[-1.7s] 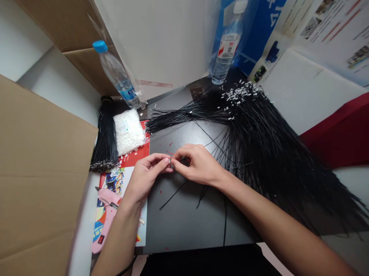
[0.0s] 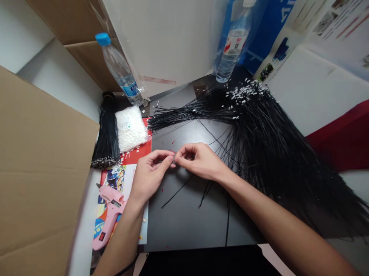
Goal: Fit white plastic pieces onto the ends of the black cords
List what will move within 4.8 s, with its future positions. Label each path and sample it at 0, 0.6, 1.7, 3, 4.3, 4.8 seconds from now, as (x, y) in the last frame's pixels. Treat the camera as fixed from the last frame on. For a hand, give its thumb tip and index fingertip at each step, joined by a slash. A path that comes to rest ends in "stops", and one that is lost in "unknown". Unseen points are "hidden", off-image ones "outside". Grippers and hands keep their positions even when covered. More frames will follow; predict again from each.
thin black cord: (176, 158) (176, 158) (173, 156) (288, 35) hidden hidden
thin black cord: hidden hidden hidden hidden (155, 110) (138, 86)
left hand: (176, 156)/(175, 156) (177, 156)/(174, 156) (173, 154)/(172, 154) (157, 152)/(161, 151) (136, 150)/(139, 153) (134, 152)/(140, 152)
right hand: (177, 161)/(175, 163) (176, 161)/(175, 164) (173, 158)/(173, 163) outside/(339, 12) (157, 119)/(158, 121) (140, 83)/(137, 88)

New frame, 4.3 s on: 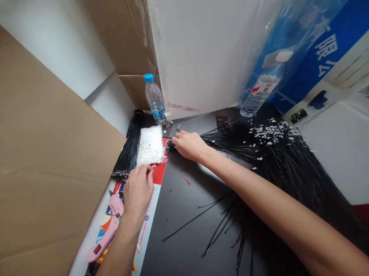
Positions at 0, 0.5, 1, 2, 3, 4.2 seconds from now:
thin black cord: (175, 136) (168, 121) (174, 143) (186, 187) (206, 174) (199, 181)
small white plastic piece: hidden hidden hidden (185, 180) (192, 158) (196, 182)
left hand: (150, 170)/(152, 173) (148, 172)/(153, 172) (150, 172)/(155, 168) (187, 191)/(183, 190) (189, 162)/(192, 159) (197, 183)/(194, 182)
right hand: (176, 144)/(176, 145) (170, 120)/(166, 122) unknown

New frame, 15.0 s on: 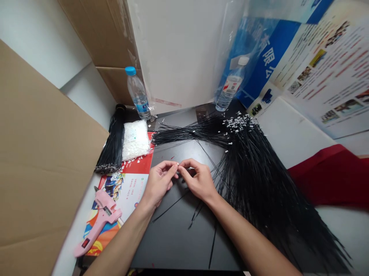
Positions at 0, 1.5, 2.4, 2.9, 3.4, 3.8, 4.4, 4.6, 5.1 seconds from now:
thin black cord: (179, 166) (180, 169) (229, 141) hidden hidden hidden hidden hidden hidden
small white plastic piece: (178, 165) (159, 156) hidden hidden hidden hidden hidden hidden hidden
thin black cord: hidden hidden hidden (159, 145) (164, 144) (171, 159) stops
small white plastic piece: hidden hidden hidden hidden (150, 156) (168, 162) (168, 162) (169, 163) (170, 165)
left hand: (182, 164)/(179, 166) (163, 156)/(160, 158) (133, 162)/(137, 158) (135, 162)/(138, 163) (152, 157)/(151, 155) (170, 162)/(167, 161) (170, 163)/(168, 161) (170, 164)/(168, 161) (172, 166)/(170, 164)
right hand: (178, 167)/(178, 170) (191, 184)/(196, 188) (227, 139)/(233, 141) (163, 149)/(161, 144) (166, 147)/(163, 148) (171, 160)/(170, 161) (170, 164)/(170, 166) (170, 166)/(171, 169) (170, 169)/(172, 170)

